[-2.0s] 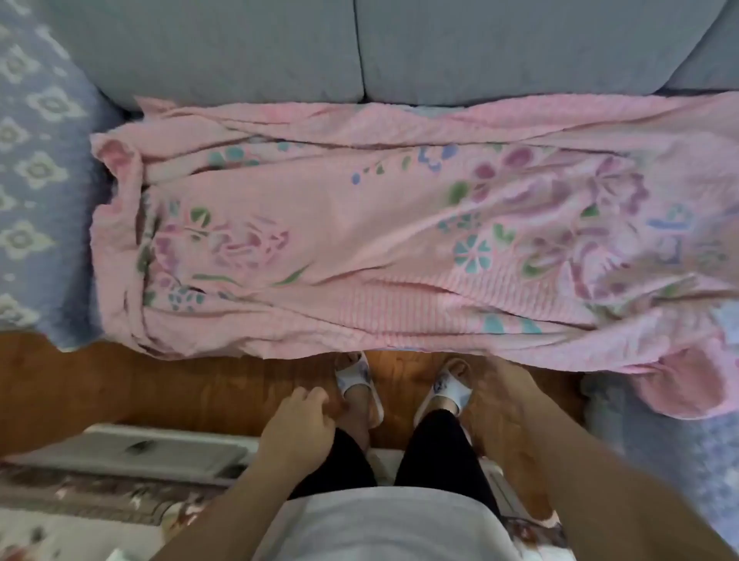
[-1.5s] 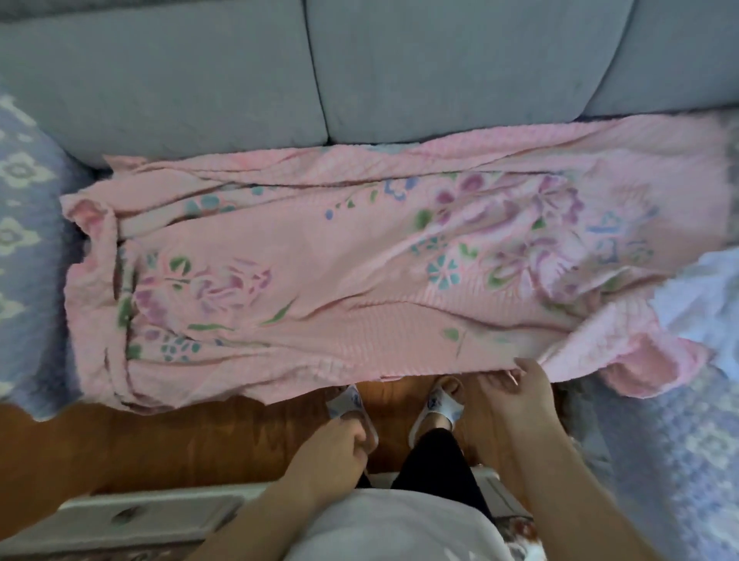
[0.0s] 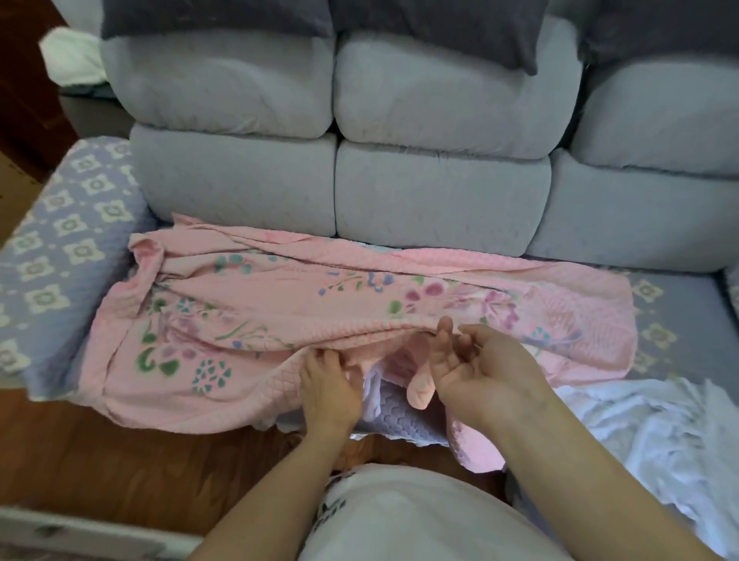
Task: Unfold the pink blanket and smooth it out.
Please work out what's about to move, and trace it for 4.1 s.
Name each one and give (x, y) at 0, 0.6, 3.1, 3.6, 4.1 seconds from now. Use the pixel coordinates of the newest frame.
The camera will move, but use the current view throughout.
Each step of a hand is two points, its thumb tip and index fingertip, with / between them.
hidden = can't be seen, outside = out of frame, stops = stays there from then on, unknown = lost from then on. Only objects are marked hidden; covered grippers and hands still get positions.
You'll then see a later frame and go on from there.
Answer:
pink floral blanket: (358, 312) (363, 321) hidden (380, 50) hidden
left hand: (356, 369)/(336, 365) (322, 388)/(306, 360) unknown
right hand: (454, 325)/(465, 329) (444, 386)/(433, 386) unknown

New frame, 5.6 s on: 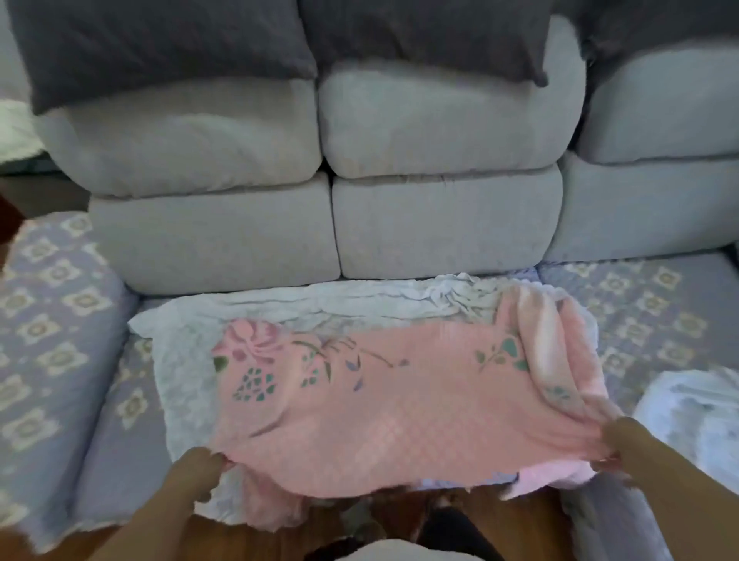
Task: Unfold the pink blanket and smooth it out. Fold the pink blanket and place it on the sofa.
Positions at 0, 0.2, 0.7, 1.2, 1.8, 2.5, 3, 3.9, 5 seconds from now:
pink floral blanket: (410, 405) (415, 372) (428, 282) (393, 298) (363, 321) (331, 330) (198, 277) (258, 345) (327, 353)

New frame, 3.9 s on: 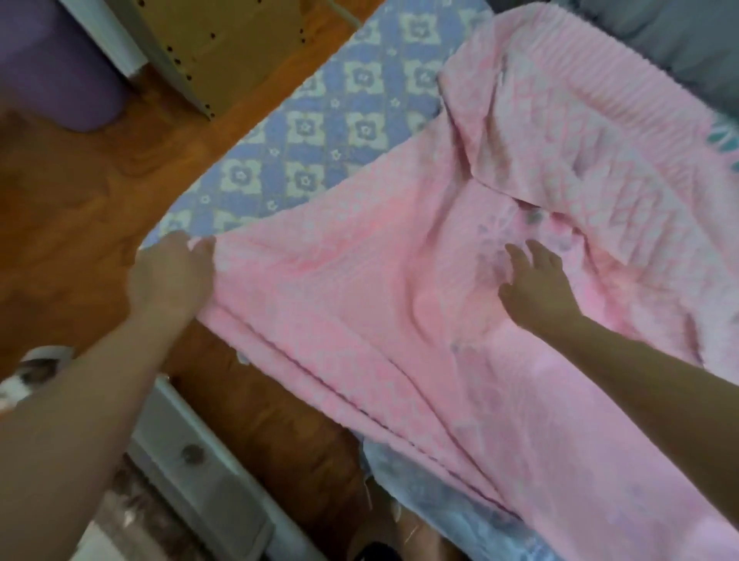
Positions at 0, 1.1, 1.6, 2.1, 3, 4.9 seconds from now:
pink floral blanket: (543, 347) (533, 375) (533, 375) outside outside outside
left hand: (201, 233)/(190, 253) outside outside outside outside outside
right hand: (510, 289)/(516, 248) outside outside outside outside outside

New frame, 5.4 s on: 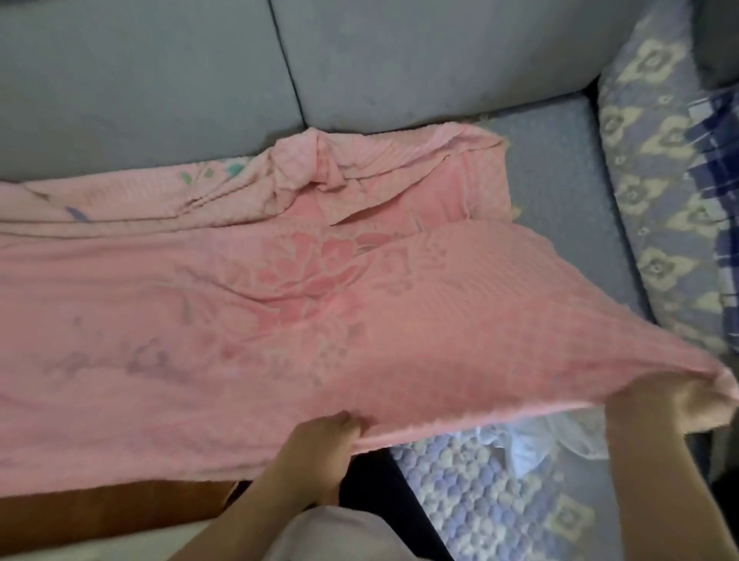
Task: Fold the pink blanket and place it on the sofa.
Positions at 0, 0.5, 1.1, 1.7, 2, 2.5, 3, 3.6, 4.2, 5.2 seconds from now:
pink floral blanket: (266, 324) (263, 308) (266, 276) (317, 244) (339, 260) (339, 260) (339, 260) (351, 261) (383, 228) (343, 261)
left hand: (345, 437)/(371, 412) (297, 410)/(305, 401) (265, 293)/(264, 272) (272, 248)/(266, 212) (295, 321)/(297, 292) (375, 301)/(380, 272) (390, 214)/(398, 180) (336, 232)/(339, 205) (390, 169)/(371, 120) (345, 139)/(288, 120)
right hand: outside (427, 328)/(428, 304) (357, 207)/(354, 209) (473, 76)/(472, 78) (506, 317)/(509, 298) (533, 364)/(543, 349) (465, 243)/(470, 226) (462, 164)/(490, 150) outside/(535, 19) (541, 89)/(481, 97)

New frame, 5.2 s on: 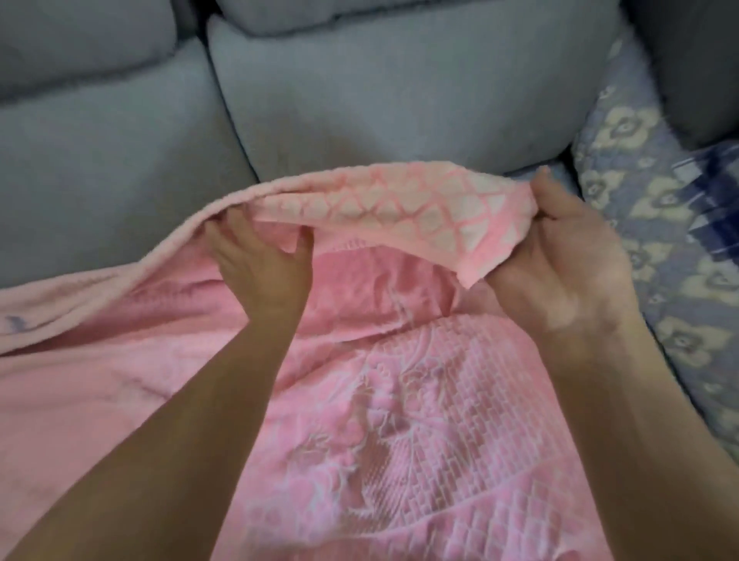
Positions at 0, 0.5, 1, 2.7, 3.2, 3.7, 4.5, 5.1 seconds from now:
pink floral blanket: (312, 370) (184, 457) (233, 495) (51, 460) (87, 363) (266, 312) (266, 312) outside
left hand: (304, 232)/(237, 216) (76, 493)/(84, 476) outside (146, 486)/(139, 456) (124, 554)/(153, 499) outside outside outside
right hand: (524, 173)/(453, 183) (674, 257)/(590, 263) outside (736, 253)/(714, 191) (618, 299)/(616, 277) (171, 533)/(166, 542) outside outside

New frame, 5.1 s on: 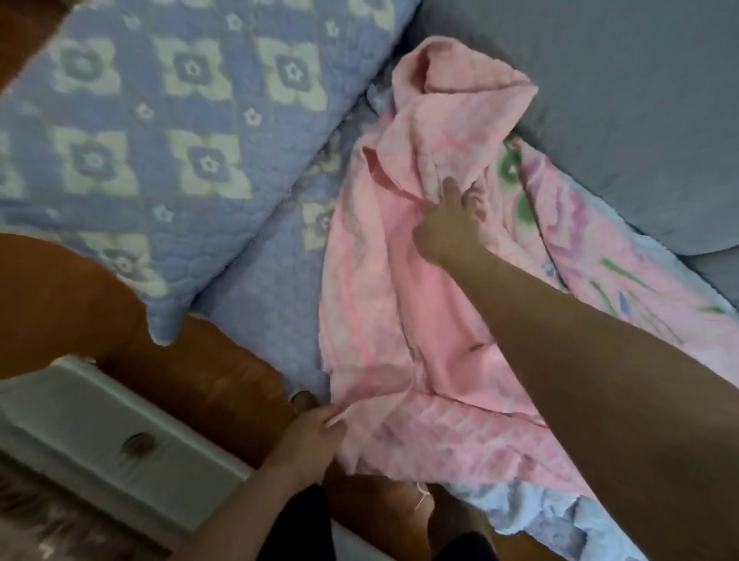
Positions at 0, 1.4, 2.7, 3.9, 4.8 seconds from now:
left hand: (339, 423)/(344, 437) outside/(453, 554) unknown

